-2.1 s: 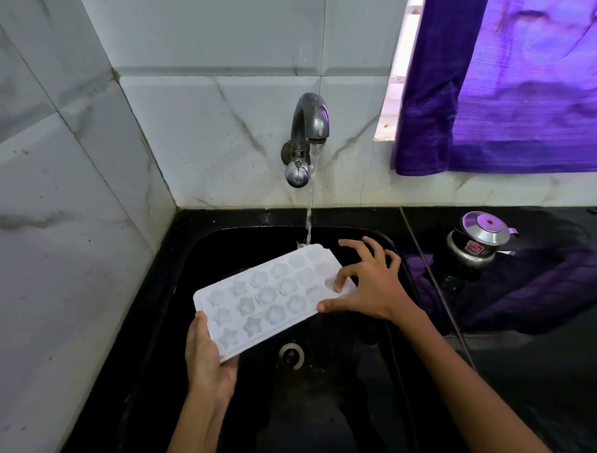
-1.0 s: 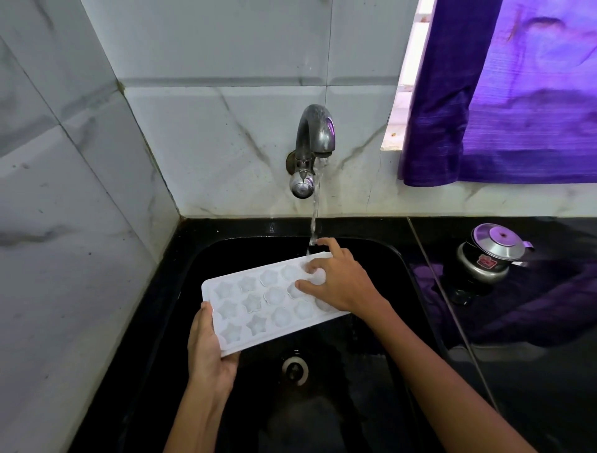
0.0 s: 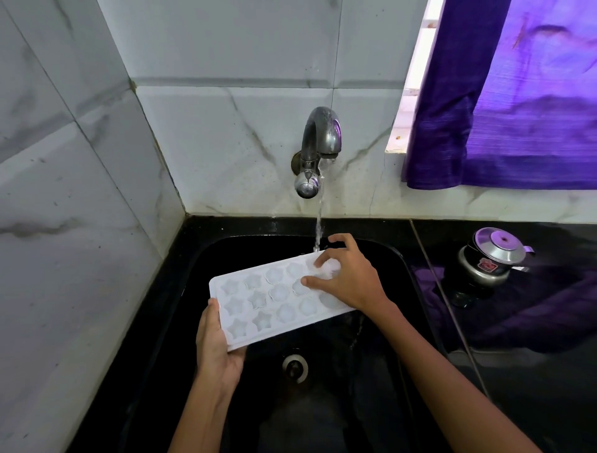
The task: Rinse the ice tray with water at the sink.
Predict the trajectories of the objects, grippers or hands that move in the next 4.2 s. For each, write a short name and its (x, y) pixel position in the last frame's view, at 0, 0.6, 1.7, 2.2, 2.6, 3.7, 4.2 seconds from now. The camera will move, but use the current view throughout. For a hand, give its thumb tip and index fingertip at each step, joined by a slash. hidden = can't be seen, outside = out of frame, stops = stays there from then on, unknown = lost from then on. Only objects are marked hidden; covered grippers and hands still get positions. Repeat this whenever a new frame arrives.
white plastic ice tray: (282, 298) (274, 295) (276, 294) (278, 299) (268, 287) (275, 294) (298, 294)
left hand: (214, 296)/(232, 290) (205, 297)/(224, 288) (206, 297)/(228, 290) (209, 302)/(229, 293) (203, 300)/(219, 291) (210, 301)/(226, 293) (230, 293)/(245, 287)
right hand: (302, 278)/(317, 267) (300, 324)/(308, 277) (297, 325)/(308, 270) (298, 328)/(311, 279) (295, 299)/(308, 282) (305, 308)/(319, 294) (323, 323)/(339, 305)

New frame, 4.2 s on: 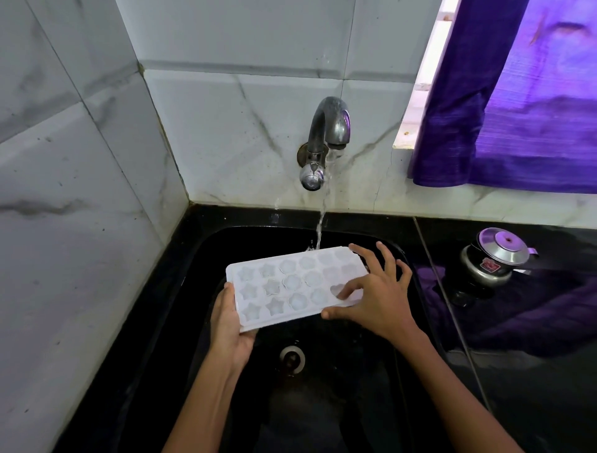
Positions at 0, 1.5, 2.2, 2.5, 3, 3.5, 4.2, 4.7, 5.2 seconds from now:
white plastic ice tray: (298, 286) (308, 276) (307, 268) (308, 266) (308, 264) (307, 265) (304, 259) (308, 271) (315, 266)
left hand: (231, 281)/(246, 277) (242, 264)/(258, 263) (238, 258)/(256, 257) (241, 256)/(257, 255) (239, 259)/(256, 255) (239, 257)/(252, 254) (238, 255)/(252, 252) (244, 260)/(260, 258) (250, 257)/(266, 255)
right hand: (322, 315)/(339, 298) (311, 265)/(313, 259) (304, 275)/(313, 262) (307, 270)/(313, 260) (304, 269)/(312, 259) (303, 271)/(316, 261) (310, 282)/(316, 272) (313, 301)/(326, 285) (315, 297)/(334, 282)

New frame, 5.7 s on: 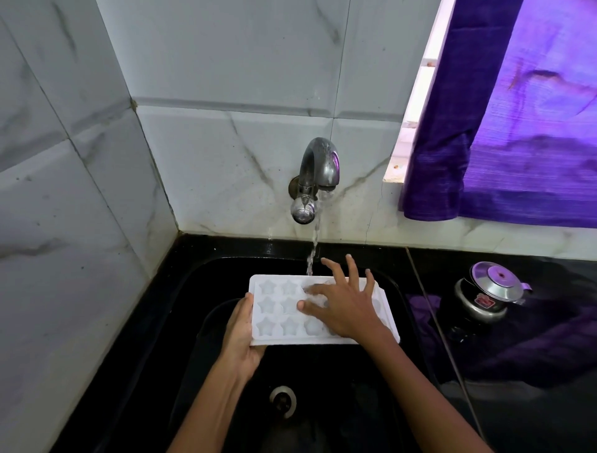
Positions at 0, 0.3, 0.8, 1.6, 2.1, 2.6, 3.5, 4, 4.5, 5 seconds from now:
white plastic ice tray: (322, 309) (320, 312) (318, 313) (314, 298) (323, 299) (319, 298) (326, 291) (325, 299) (328, 300) (349, 313)
left hand: (253, 291)/(272, 292) (250, 294)/(268, 294) (251, 294)/(273, 294) (246, 286)/(263, 285) (255, 284)/(271, 283) (249, 282)/(265, 281) (259, 272)/(274, 274) (261, 279)/(275, 281) (260, 284)/(277, 284) (279, 289)/(295, 290)
right hand: (296, 301)/(303, 289) (291, 304)/(300, 288) (294, 302)/(302, 294) (301, 303)/(305, 295) (303, 310)/(304, 300) (296, 308)/(302, 298) (308, 321)/(312, 307) (306, 328)/(317, 322) (309, 325)/(309, 316) (305, 317)/(335, 322)

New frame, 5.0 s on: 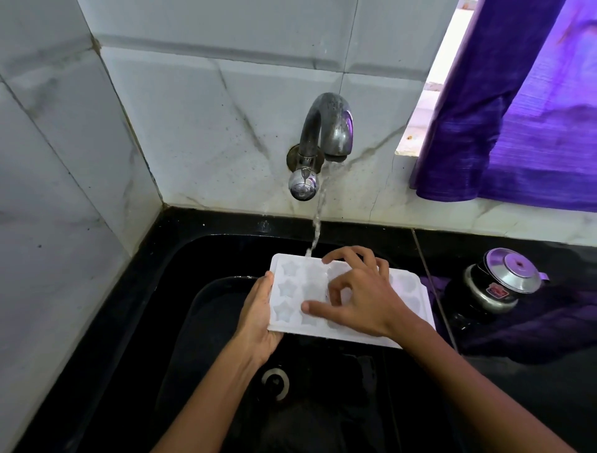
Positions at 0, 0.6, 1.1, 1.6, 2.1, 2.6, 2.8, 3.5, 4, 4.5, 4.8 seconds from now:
white plastic ice tray: (351, 301) (339, 303) (339, 300) (353, 291) (357, 295) (346, 291) (344, 291) (337, 278) (338, 284) (354, 299) (358, 300)
left hand: (273, 273)/(292, 274) (264, 277)/(285, 281) (263, 274)/(286, 276) (277, 265)/(300, 267) (279, 269)/(300, 272) (269, 268)/(293, 270) (268, 268)/(292, 270) (261, 258)/(284, 261) (263, 263)/(285, 263) (279, 272)/(299, 275) (281, 273)/(302, 272)
right hand: (303, 308)/(336, 313) (285, 286)/(300, 277) (291, 286)/(298, 276) (296, 291)/(308, 281) (299, 304)/(311, 292) (292, 299)/(303, 286) (293, 299)/(303, 287) (291, 310)/(295, 293) (287, 317)/(301, 302) (283, 292)/(303, 284) (284, 282)/(291, 273)

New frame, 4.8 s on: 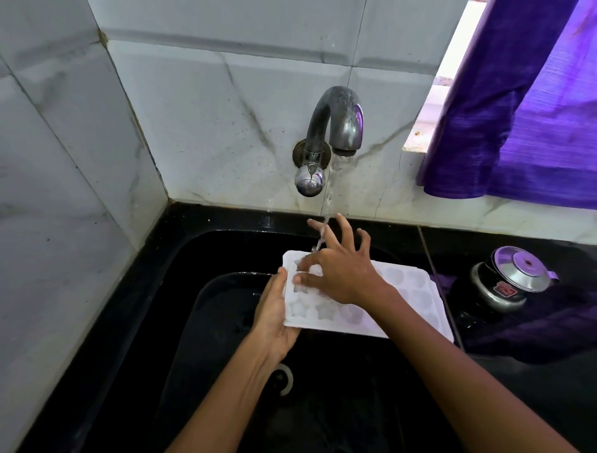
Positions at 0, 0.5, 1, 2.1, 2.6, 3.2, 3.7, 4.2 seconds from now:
white plastic ice tray: (364, 297) (362, 293) (366, 292) (362, 283) (358, 277) (349, 277) (312, 281) (281, 279)
left hand: (287, 269)/(307, 268) (283, 268)/(304, 268) (285, 264)/(306, 271) (282, 255)/(304, 259) (281, 252)/(301, 258) (268, 254)/(292, 258) (235, 257)/(260, 257) (206, 258)/(230, 256)
right hand: (289, 278)/(296, 269) (286, 276)/(299, 265) (288, 278)/(298, 273) (284, 291)/(300, 280) (281, 306)/(292, 293) (276, 309)/(288, 299) (334, 193)/(322, 204) (287, 175)/(293, 175)

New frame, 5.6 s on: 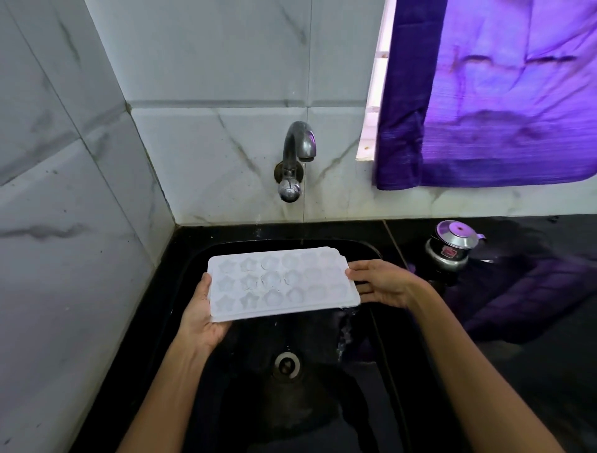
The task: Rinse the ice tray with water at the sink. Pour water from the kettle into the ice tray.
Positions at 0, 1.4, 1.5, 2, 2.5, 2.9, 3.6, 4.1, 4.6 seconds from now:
white plastic ice tray: (283, 283) (299, 387) (298, 370) (292, 371) (283, 362) (290, 341) (360, 381) (557, 335) (566, 380)
left hand: (211, 273)/(234, 269) (227, 406)/(233, 392) (222, 386)/(224, 370) (202, 396)/(211, 375) (191, 386)/(191, 365) (187, 361)/(174, 339) unknown
right hand: (345, 273)/(335, 275) (374, 396)/(372, 389) (383, 381)/(374, 374) (392, 380)/(376, 358) (383, 361)/(373, 345) (404, 343)/(395, 329) (465, 353)/(447, 345) outside outside

